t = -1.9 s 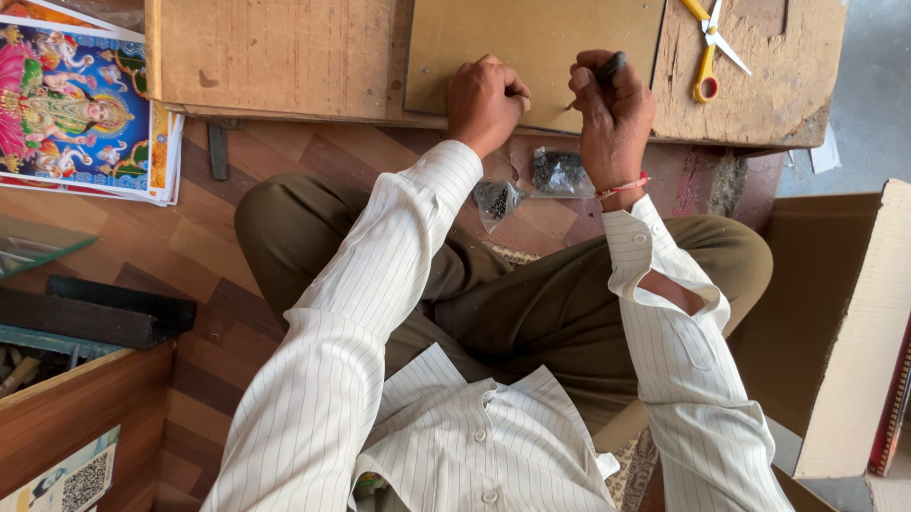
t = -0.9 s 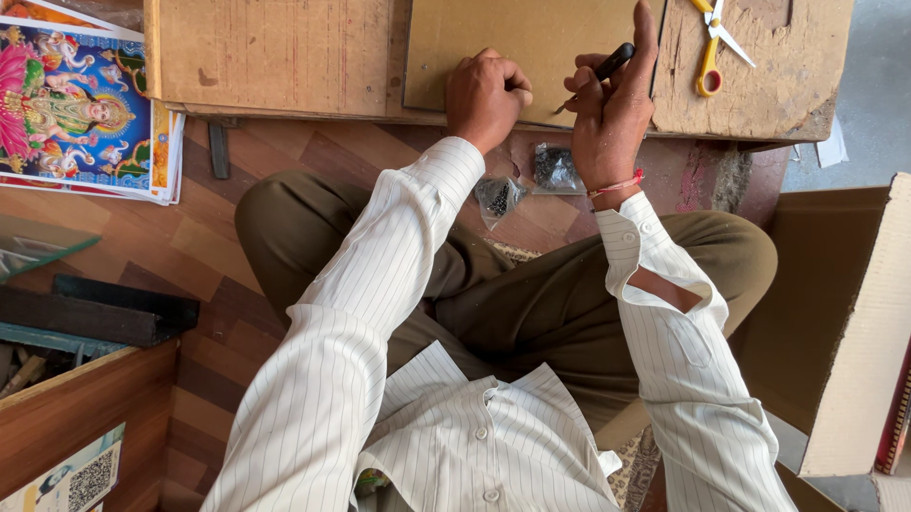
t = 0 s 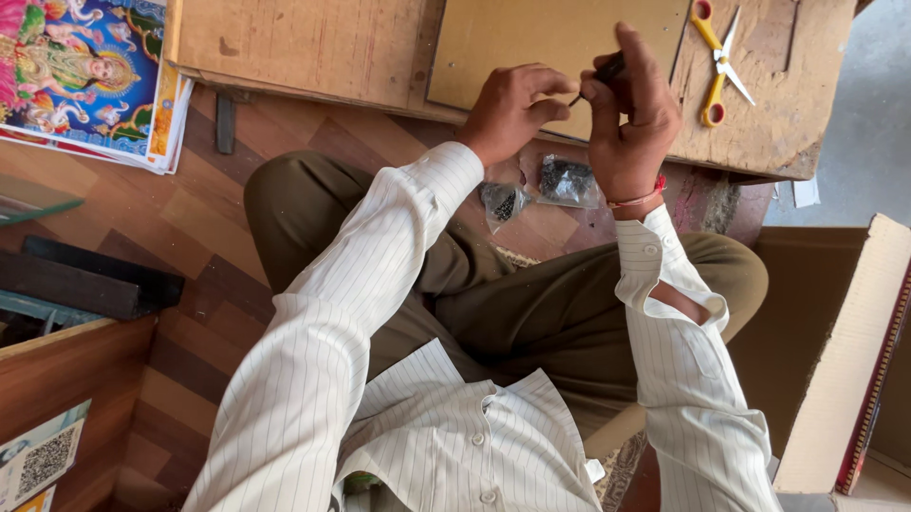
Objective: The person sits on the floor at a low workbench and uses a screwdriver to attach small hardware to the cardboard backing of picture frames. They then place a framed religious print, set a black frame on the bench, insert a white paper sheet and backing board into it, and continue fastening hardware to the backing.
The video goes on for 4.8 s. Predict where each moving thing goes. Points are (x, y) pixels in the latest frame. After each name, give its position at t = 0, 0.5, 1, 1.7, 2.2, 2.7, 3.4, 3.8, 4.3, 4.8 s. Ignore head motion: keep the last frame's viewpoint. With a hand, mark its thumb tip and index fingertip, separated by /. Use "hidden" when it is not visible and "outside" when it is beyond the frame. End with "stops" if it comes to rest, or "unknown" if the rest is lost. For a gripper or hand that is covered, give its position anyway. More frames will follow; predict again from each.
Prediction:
black-handled screwdriver: (601, 75) (572, 78) (574, 78) (569, 82) (582, 83) (583, 90) (573, 83) (576, 80) (577, 80) (580, 89)
right hand: (600, 81)/(622, 31) (579, 78)/(579, 34) (582, 76)/(583, 36) (574, 80)/(576, 43) (572, 82)/(595, 60) (565, 85)/(597, 71) (583, 97)/(592, 56) (575, 91)/(598, 54) (578, 84)/(595, 54) (572, 91)/(590, 83)

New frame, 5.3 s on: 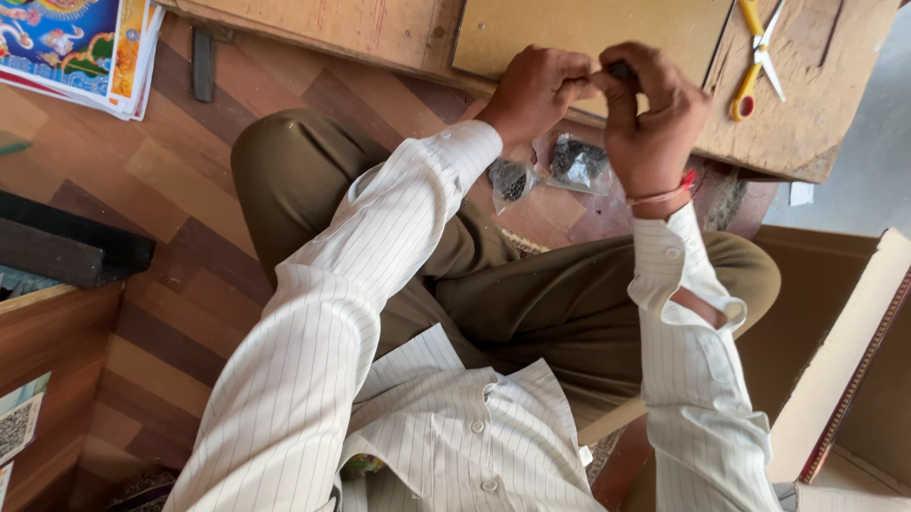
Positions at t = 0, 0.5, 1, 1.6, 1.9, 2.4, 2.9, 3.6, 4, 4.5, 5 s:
black-handled screwdriver: (612, 71) (617, 68) (617, 68) (621, 84) (615, 85) (617, 70) (639, 73) (635, 74) (634, 72) (638, 71) (646, 73)
left hand: (597, 84)/(600, 81) (602, 83)/(602, 75) (604, 84)/(606, 74) (595, 84)/(605, 79) (580, 74)/(599, 52) (609, 80)/(605, 84) (614, 80)/(609, 78) (612, 87)/(609, 77) (612, 84)/(608, 80) (611, 82)/(613, 77) (611, 83)/(616, 70)
right hand: (606, 66)/(613, 56) (626, 65)/(629, 27) (625, 70)/(626, 39) (617, 83)/(633, 80) (615, 77)/(654, 97) (633, 65)/(618, 53) (614, 45)/(637, 56) (629, 55)/(644, 55) (631, 64)/(637, 51) (625, 56)/(647, 57) (631, 67)/(653, 68)

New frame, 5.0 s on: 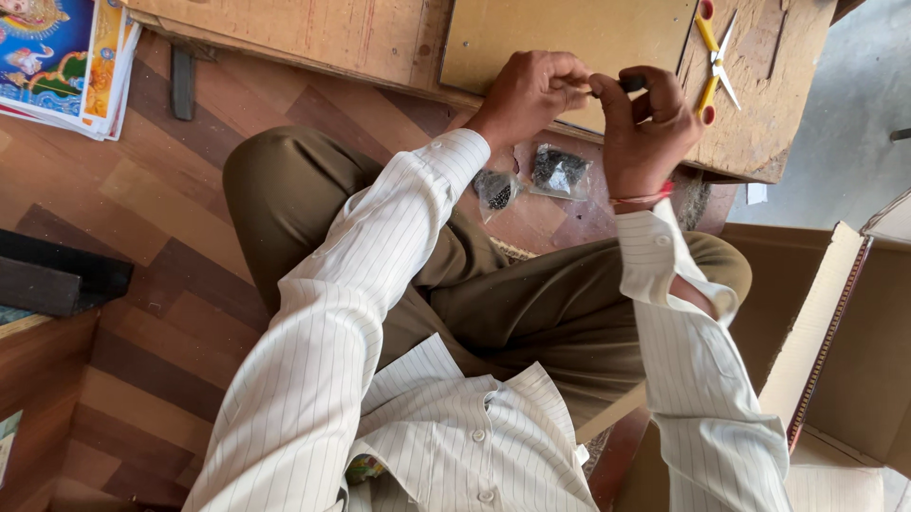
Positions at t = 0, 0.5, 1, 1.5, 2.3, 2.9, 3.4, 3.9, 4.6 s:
black-handled screwdriver: (618, 87) (628, 69) (608, 69) (609, 76) (612, 83) (605, 72) (607, 80) stops
right hand: (604, 81)/(624, 82) (601, 76)/(648, 27) (591, 73)/(610, 36) (592, 80)/(608, 44) (593, 76)/(609, 76) (600, 71)/(617, 38) (607, 77)/(613, 66) (607, 70)/(625, 62) (605, 79)/(619, 72)

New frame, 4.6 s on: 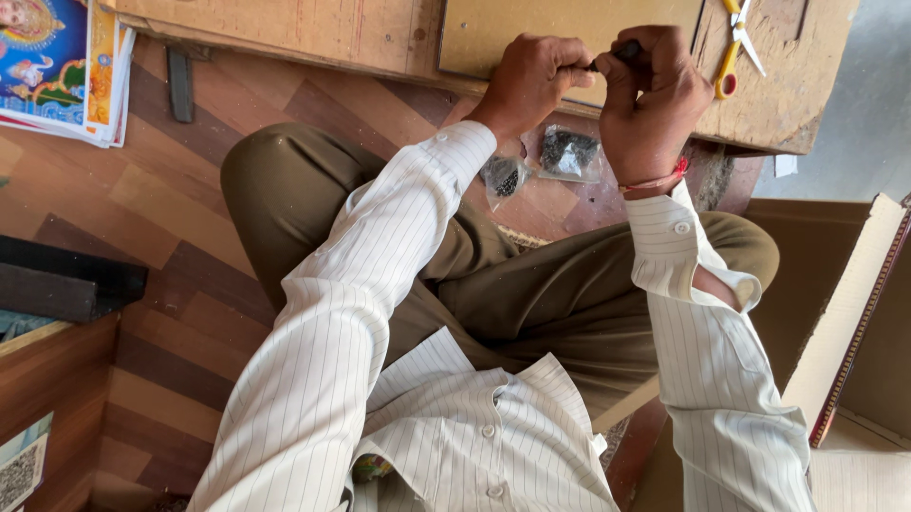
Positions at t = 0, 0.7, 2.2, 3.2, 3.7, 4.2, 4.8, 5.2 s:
black-handled screwdriver: (611, 57) (618, 61) (512, 225) stops
red and gold framed goddess print: (569, 41) (569, 41) outside (809, 79) outside outside (890, 344) (824, 314)
left hand: (591, 77)/(589, 64) (586, 73)/(588, 58) outside outside (810, 90)/(823, 37) (518, 61)/(526, 41) (485, 84)/(487, 67) (472, 91)/(472, 74)
right hand: (614, 52)/(628, 44) (613, 47)/(636, 50) (736, 47)/(738, 46) (723, 217)/(724, 164) unknown

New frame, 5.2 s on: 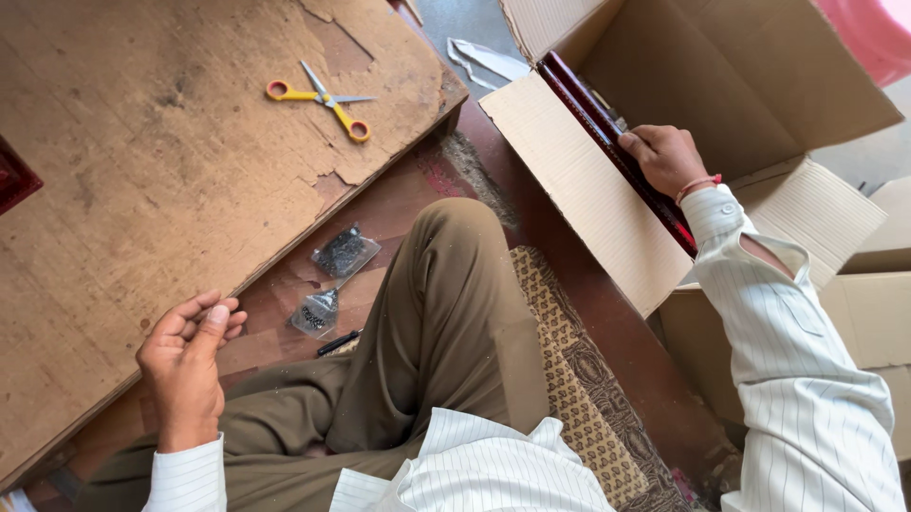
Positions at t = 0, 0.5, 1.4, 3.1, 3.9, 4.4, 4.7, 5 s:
red and gold framed goddess print: (619, 149) (621, 131) (610, 111) hidden (603, 167) stops
tan backing board: hidden hidden hidden hidden (224, 223) (209, 234) (183, 246) (203, 251)
black-backed picture frame: hidden hidden hidden hidden (219, 227) (203, 237) (177, 249) (198, 255)
left hand: (219, 308)/(215, 295) (210, 313)/(205, 299) (199, 300)/(192, 287) unknown
right hand: (621, 138)/(626, 139) (622, 121)/(628, 125) (633, 88)/(645, 84) (261, 205)/(258, 177) (362, 170)/(363, 165) (359, 156)/(368, 147) (336, 196)/(321, 175) (339, 263)/(338, 262)

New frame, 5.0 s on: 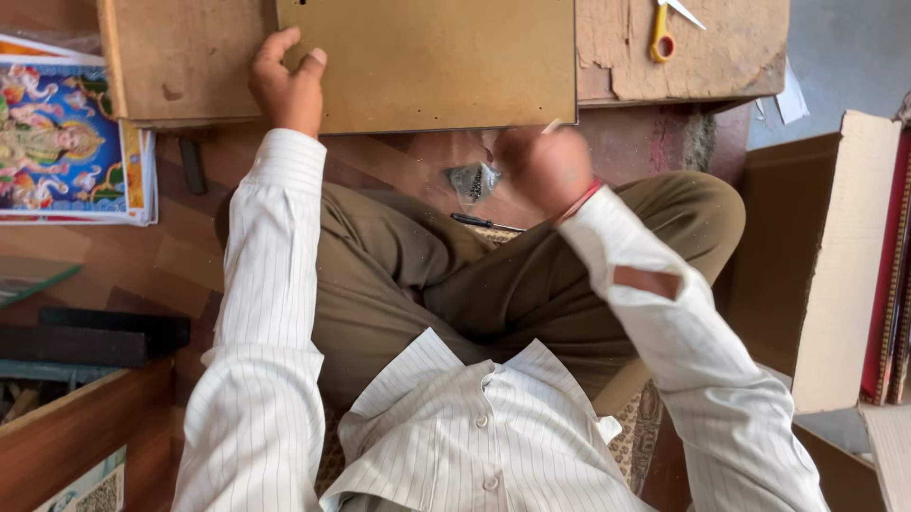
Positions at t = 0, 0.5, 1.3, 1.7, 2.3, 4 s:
black-handled screwdriver: (484, 223) (455, 141) outside outside outside (609, 53)
tan backing board: (431, 50) (458, 2) (458, 2) (458, 2) (457, 2) hidden
black-backed picture frame: (431, 50) (442, 7) stops
left hand: (314, 56)/(294, 31) (324, 43)/(309, 9) (347, 15)/outside (350, 17)/(346, 8) (355, 23)/(347, 14) outside
right hand: (515, 154)/(515, 152) (491, 214)/(481, 201) outside outside outside (580, 66)/(600, 54)

